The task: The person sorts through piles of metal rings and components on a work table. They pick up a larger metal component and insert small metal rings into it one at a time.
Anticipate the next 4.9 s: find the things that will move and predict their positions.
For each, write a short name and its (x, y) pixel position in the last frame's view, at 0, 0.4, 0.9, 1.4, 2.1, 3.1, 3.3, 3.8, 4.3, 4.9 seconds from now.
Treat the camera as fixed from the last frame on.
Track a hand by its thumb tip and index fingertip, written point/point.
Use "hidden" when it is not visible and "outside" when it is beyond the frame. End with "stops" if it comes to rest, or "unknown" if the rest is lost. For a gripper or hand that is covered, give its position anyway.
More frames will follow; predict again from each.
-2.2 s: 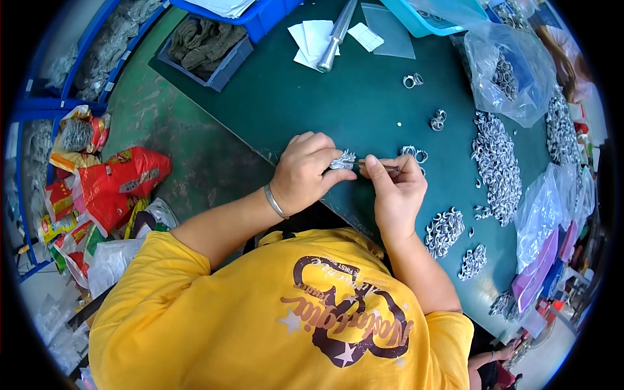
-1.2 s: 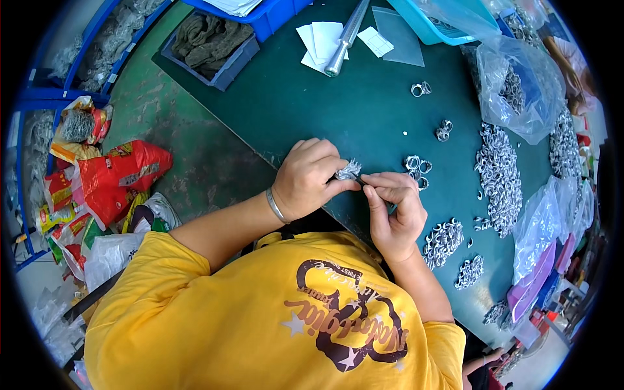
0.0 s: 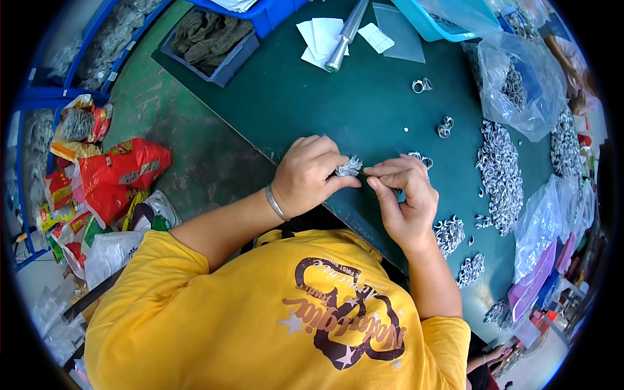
right hand: (370, 178)/(381, 184) (362, 191)/(365, 193) (374, 173)/(381, 176) (370, 192)/(371, 191) (374, 163)/(373, 165) (369, 183)/(373, 183) (368, 186)/(372, 188) (367, 177)/(374, 179) (369, 166)/(372, 169) (369, 181)/(376, 187)

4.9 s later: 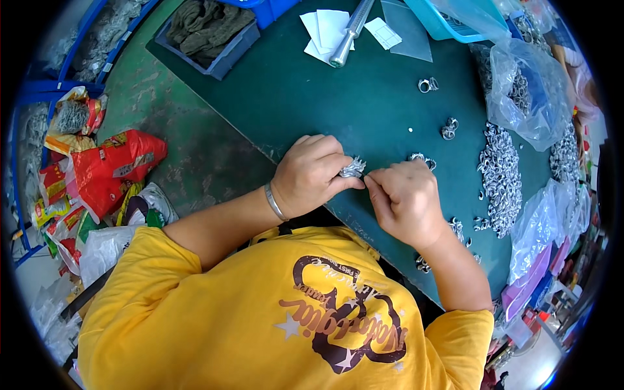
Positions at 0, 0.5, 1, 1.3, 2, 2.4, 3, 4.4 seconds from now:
right hand: (372, 182)/(378, 188) (371, 173)/(377, 177) (379, 174)/(382, 177) (375, 184)/(379, 186) (375, 191)/(379, 187) (372, 188)/(374, 187) (382, 180)/(387, 179) (369, 194)/(370, 183)

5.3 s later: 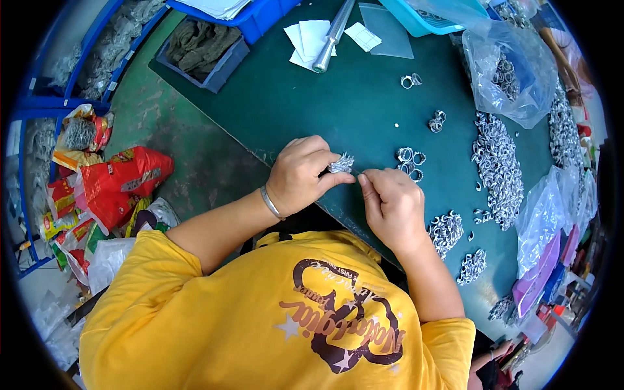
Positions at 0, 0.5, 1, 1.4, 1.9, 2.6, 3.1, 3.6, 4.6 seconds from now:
ornate spiky silver ring: (342, 165) (342, 165) (343, 167) (344, 167) (345, 167) (344, 167) (343, 179) (336, 183) (340, 179)
thin metal scraping tool: (356, 175) (353, 173) (353, 173) (358, 171) (359, 165) (366, 176) (356, 185) (368, 181) (362, 188)
left hand: (348, 178)/(336, 160) (347, 178)/(336, 163) (344, 177)/(338, 161) (348, 182)/(338, 163) (348, 182)/(339, 163) (346, 180)/(342, 160) (344, 188)/(349, 173) (337, 196)/(339, 174) (344, 187)/(347, 169)
right hand: (363, 179)/(367, 183) (365, 189)/(363, 177) (361, 187)/(364, 187) (362, 172)/(362, 181) (363, 170)/(365, 175) (374, 185)/(375, 181) (360, 190)/(360, 182) (375, 192)/(375, 182) (371, 192)/(372, 190)

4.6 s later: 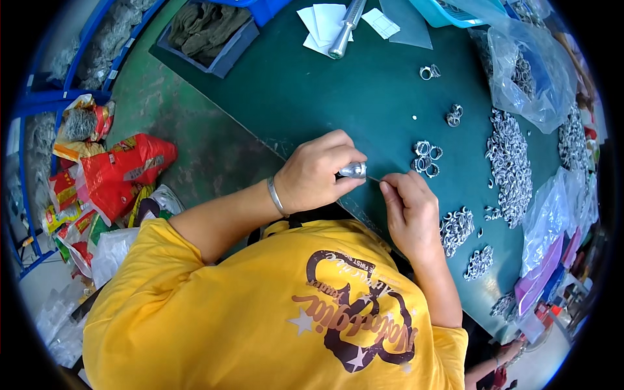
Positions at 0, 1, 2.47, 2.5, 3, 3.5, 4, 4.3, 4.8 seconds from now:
ornate spiky silver ring: (354, 171) (364, 174) (366, 173) (367, 173) (373, 175) (373, 177) (373, 173) (373, 160) (372, 169)
thin metal scraping tool: (376, 180) (376, 176) (375, 177) (377, 176) (383, 180) (390, 174) (398, 167) (402, 164) (383, 170)
right hand: (385, 186)/(386, 183) (380, 177)/(384, 179) (383, 180)/(385, 177) (384, 181)/(385, 177) (387, 184)/(385, 176) (385, 187)/(383, 180) (381, 184)/(378, 177) (395, 177)/(395, 168) (390, 176)/(387, 170)

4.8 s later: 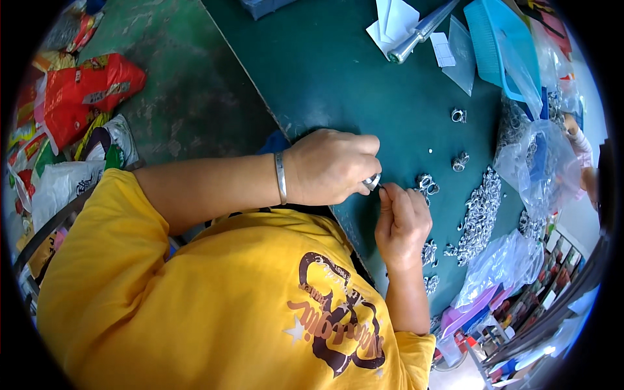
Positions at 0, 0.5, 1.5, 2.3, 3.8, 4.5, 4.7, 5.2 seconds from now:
right hand: (384, 193)/(385, 187) (383, 194)/(384, 191) (402, 185)/(394, 170) (387, 189)/(391, 186) (389, 188)/(393, 187) (390, 182)/(389, 178) (402, 183)/(396, 174) (392, 195)/(391, 188)

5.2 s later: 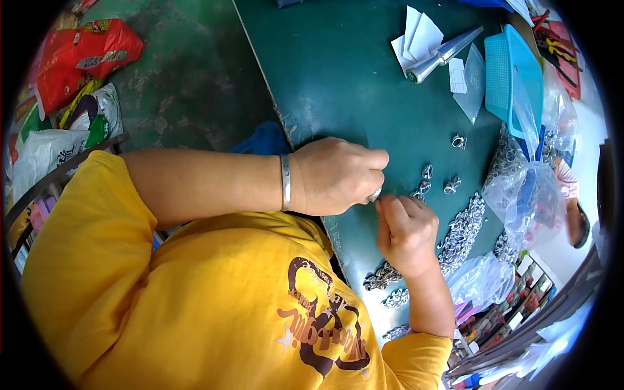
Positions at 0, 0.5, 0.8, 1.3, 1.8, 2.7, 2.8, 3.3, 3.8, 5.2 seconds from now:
left hand: (362, 198)/(368, 185) (362, 197)/(368, 185) (363, 196)/(368, 185) (363, 196)/(367, 186) (362, 197)/(367, 186) (365, 196)/(369, 183) (365, 196)/(367, 183) (365, 196)/(367, 185) (363, 198)/(365, 182) (511, 212)/(509, 212)
right hand: (382, 208)/(383, 202) (380, 208)/(381, 201) (382, 202)/(386, 207) (376, 203)/(378, 208) (379, 200)/(381, 205) (377, 201)/(377, 203) (378, 200)/(380, 204) (378, 201)/(382, 206) (432, 165)/(426, 169) (373, 308)/(375, 305)

